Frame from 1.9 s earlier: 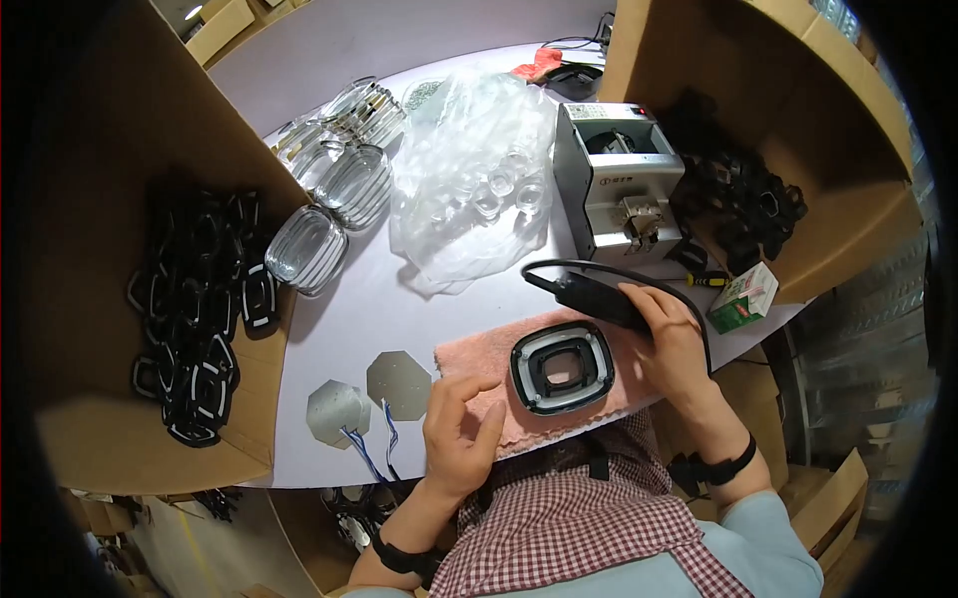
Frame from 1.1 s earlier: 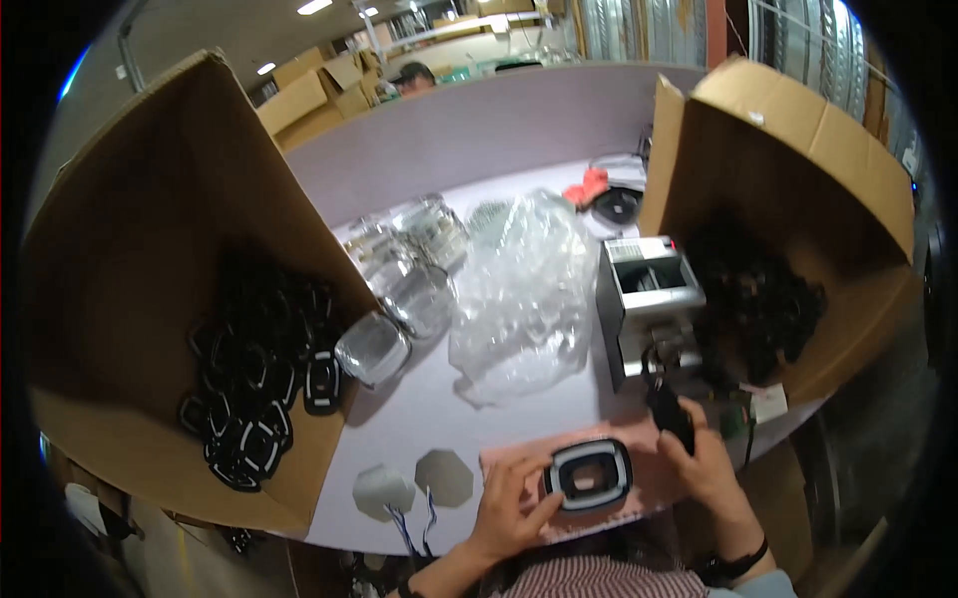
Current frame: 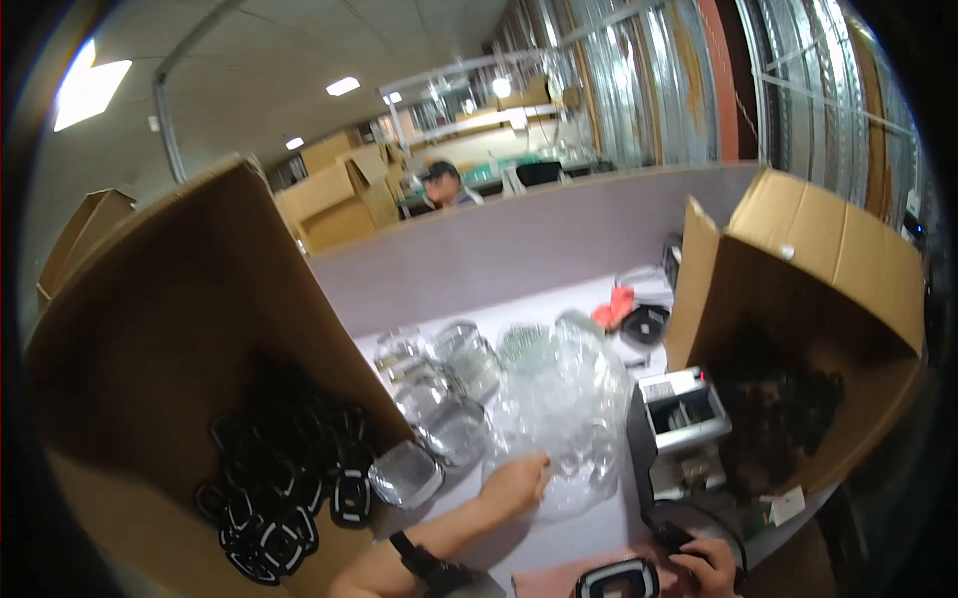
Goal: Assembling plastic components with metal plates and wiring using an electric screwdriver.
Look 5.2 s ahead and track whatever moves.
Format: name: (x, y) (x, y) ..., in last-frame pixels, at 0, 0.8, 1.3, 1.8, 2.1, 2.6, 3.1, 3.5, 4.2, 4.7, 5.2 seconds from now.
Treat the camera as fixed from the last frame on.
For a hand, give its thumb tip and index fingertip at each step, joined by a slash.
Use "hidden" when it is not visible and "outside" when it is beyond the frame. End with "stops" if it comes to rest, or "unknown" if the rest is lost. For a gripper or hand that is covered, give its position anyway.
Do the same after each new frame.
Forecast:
clear plastic lens: hidden (562, 470) (576, 563) (613, 584) (618, 586) (614, 584) (607, 585) (603, 586) (618, 586) stops
left hand: (548, 475)/(543, 466) (563, 472)/(560, 461) (569, 561)/(584, 550) (601, 581)/(602, 571) (609, 584)/(607, 575) (601, 585)/(602, 574) (608, 585)/(597, 549) (606, 587)/(589, 546) unknown
right hand: (684, 565)/(682, 547) (652, 585)/(658, 563) (651, 583)/(654, 564) (649, 583)/(651, 564) (641, 588)/(646, 561) (635, 591)/(639, 562) (634, 593)/(637, 564) (633, 592)/(636, 561) outside unknown

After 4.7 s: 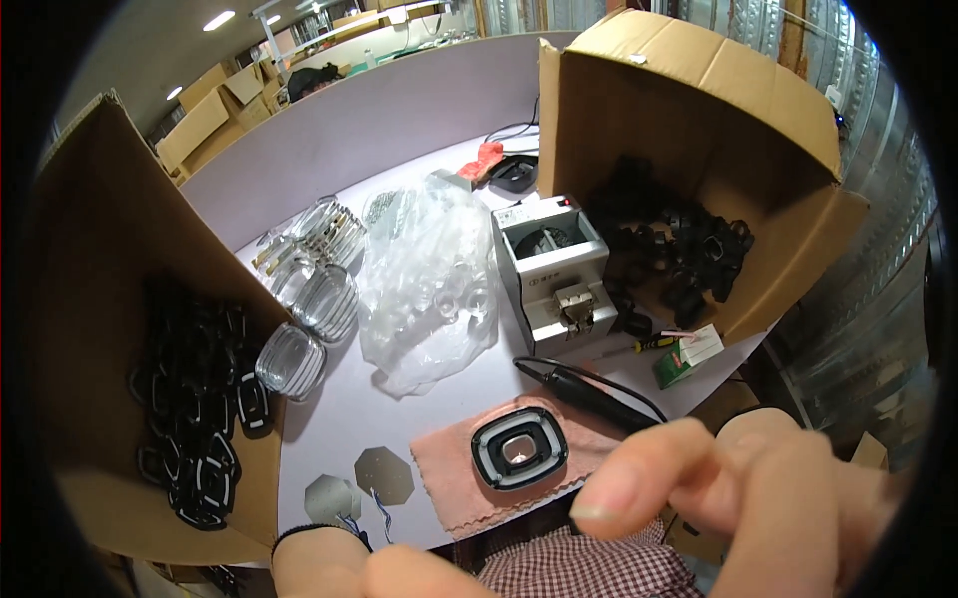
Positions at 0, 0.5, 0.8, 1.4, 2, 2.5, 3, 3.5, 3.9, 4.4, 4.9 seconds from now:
black and white square lamp housing: (519, 448) (519, 448) (519, 448) (519, 448) (519, 448) (519, 448) (519, 448) (519, 448) (519, 448) (531, 400) (537, 396)
small black plastic lens holder: hidden hidden hidden hidden (544, 380) (512, 446) (530, 447) (519, 441) (511, 456) (518, 453) (522, 454)

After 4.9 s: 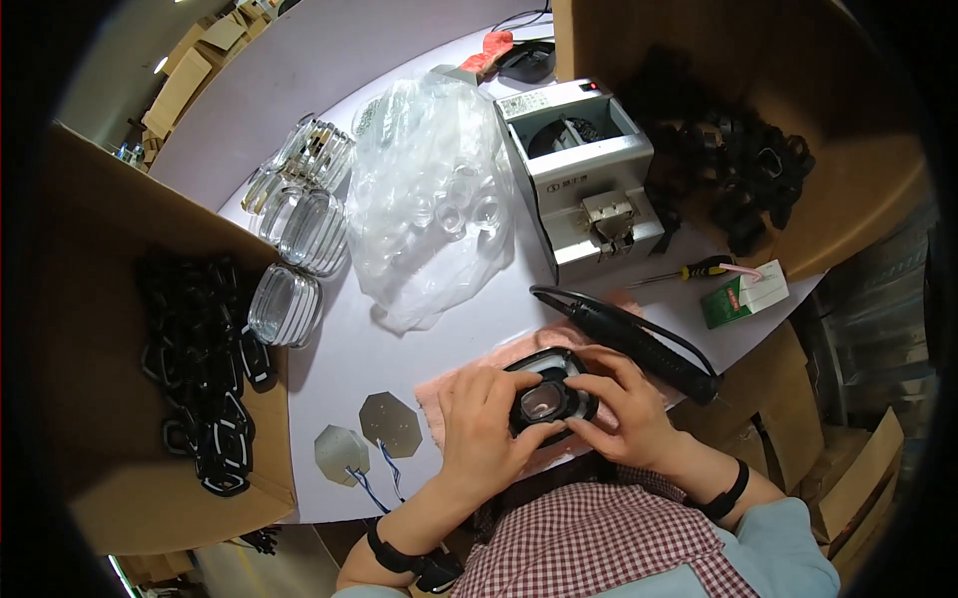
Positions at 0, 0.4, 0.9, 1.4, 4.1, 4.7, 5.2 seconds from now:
left hand: (554, 425)/(530, 383) (555, 424)/(527, 376) (549, 421)/(536, 378) (548, 416)/(527, 370) (479, 406)/(444, 381) (499, 396)/(466, 370) (489, 415)/(462, 394)

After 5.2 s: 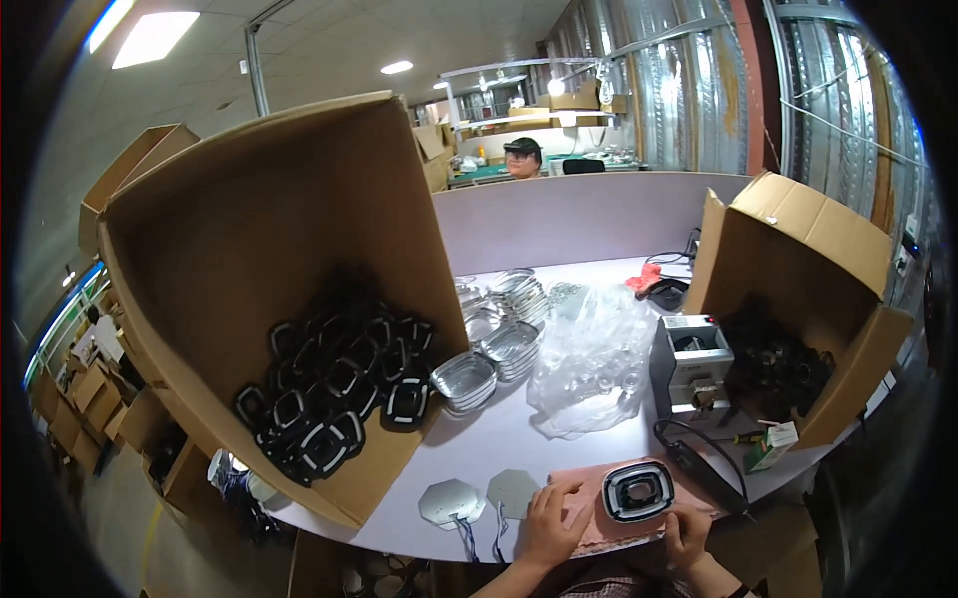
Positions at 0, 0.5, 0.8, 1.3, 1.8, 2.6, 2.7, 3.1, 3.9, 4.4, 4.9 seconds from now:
black electric screwdriver: (707, 475) (707, 475) (707, 475) (707, 475) (707, 475) (707, 475) (707, 475) (707, 475) (707, 475) (698, 473) (826, 469)
left hand: (591, 507)/(579, 487) (587, 508)/(574, 487) (584, 510)/(569, 484) (589, 520)/(585, 497) (588, 521)/(582, 499) (579, 515)/(578, 496) (581, 516)/(580, 497) (582, 518)/(578, 498) (589, 523)/(587, 497) (505, 504)/(495, 486) (627, 493)/(631, 470)
right hand: (669, 515)/(668, 514) (667, 517)/(666, 514) (667, 522)/(671, 510) (677, 527)/(675, 520) (666, 527)/(673, 516) (667, 525)/(663, 514) (665, 529)/(661, 518) (667, 529)/(659, 520) (693, 494)/(698, 472) (688, 481)/(698, 443) (850, 459)/(848, 415)

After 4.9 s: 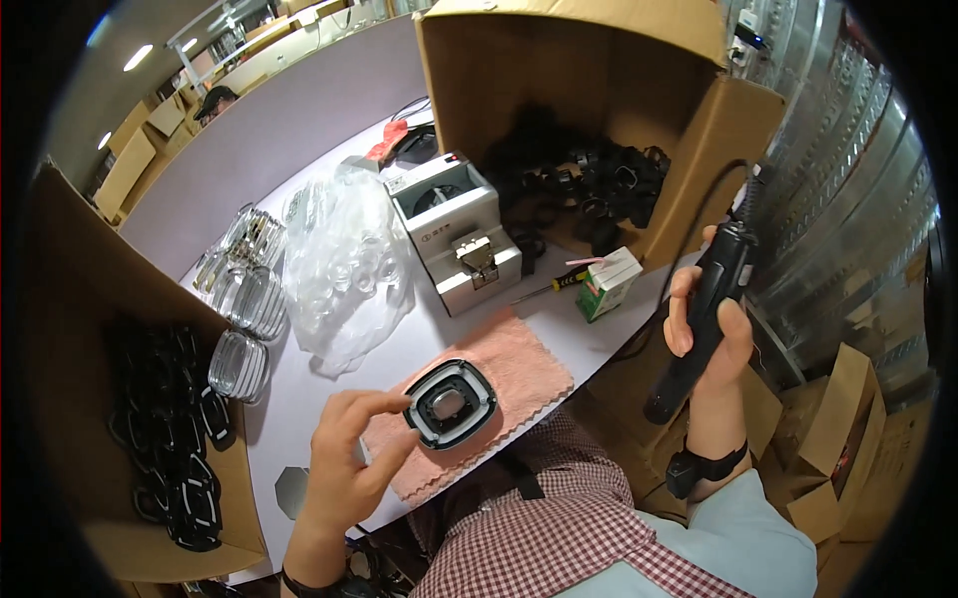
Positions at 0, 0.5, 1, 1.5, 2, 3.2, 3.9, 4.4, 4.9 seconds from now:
black electric screwdriver: (704, 317) (685, 332) (653, 320) (576, 289) (558, 275) (571, 297) stops
green and white milk carton with straw: (608, 284) (608, 284) (592, 298) (644, 383) (681, 401) (604, 402) (665, 377) (677, 247) (669, 237)
left hand: (411, 438)/(402, 407) (598, 341)/(550, 283) (592, 326)/(569, 298) (614, 422)/(598, 373) (620, 443)/(632, 414) (572, 426)/(554, 394) (617, 460)/(581, 373) (482, 445)/(460, 401) (437, 450)/(417, 416)
right hand: (744, 308)/(715, 232) (666, 315)/(680, 280) (638, 296)/(639, 277) (561, 279)/(566, 260) (529, 256)/(545, 199) (658, 251)/(706, 182) (664, 419)/(660, 357) (680, 263)/(683, 229) (710, 263)/(720, 232)

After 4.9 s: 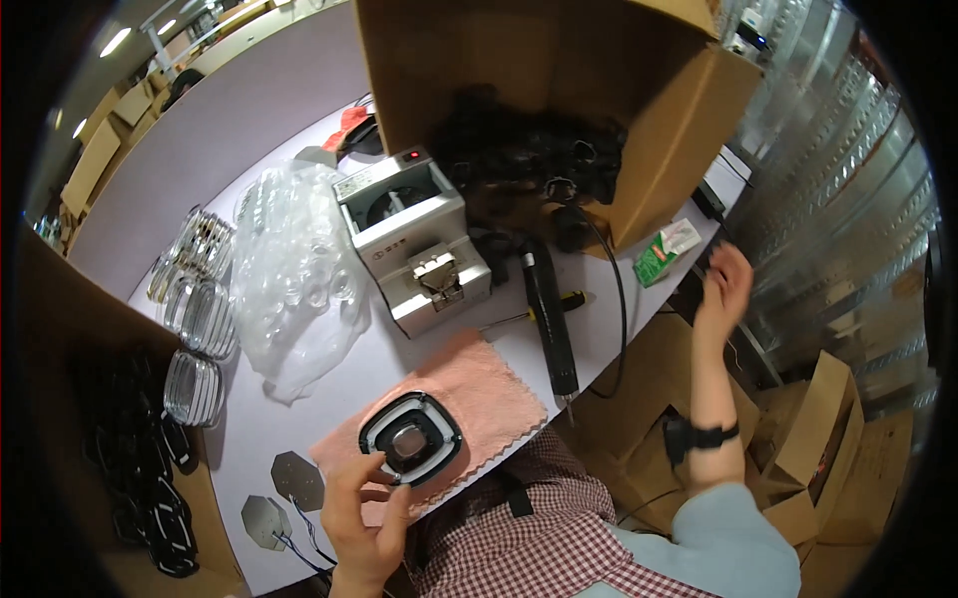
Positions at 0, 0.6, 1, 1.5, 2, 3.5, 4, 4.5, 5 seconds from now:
black electric screwdriver: (549, 320) (584, 295) (438, 396) (490, 375) (471, 396) (495, 412) (512, 374) (502, 415) (501, 418)
octagonal metal plate with wires: (298, 480) (298, 480) (298, 480) (302, 481) (301, 488) (338, 475) (359, 465) (404, 450) (409, 446)
left hand: (402, 489)/(378, 456) (370, 514)/(336, 483) (434, 470)/(393, 419) (322, 496)/(284, 448) (316, 487)/(279, 456) (389, 517)/(313, 459) (399, 508)/(332, 449) (431, 494)/(383, 438) (434, 494)/(388, 431)
right hand: (703, 278)/(716, 246) (580, 299)/(574, 270) (524, 397)/(490, 315) (552, 368)/(527, 314) (509, 411)/(489, 354) (498, 469)/(457, 432) (509, 419)/(493, 380) (483, 458)/(463, 423) (484, 463)/(458, 425)

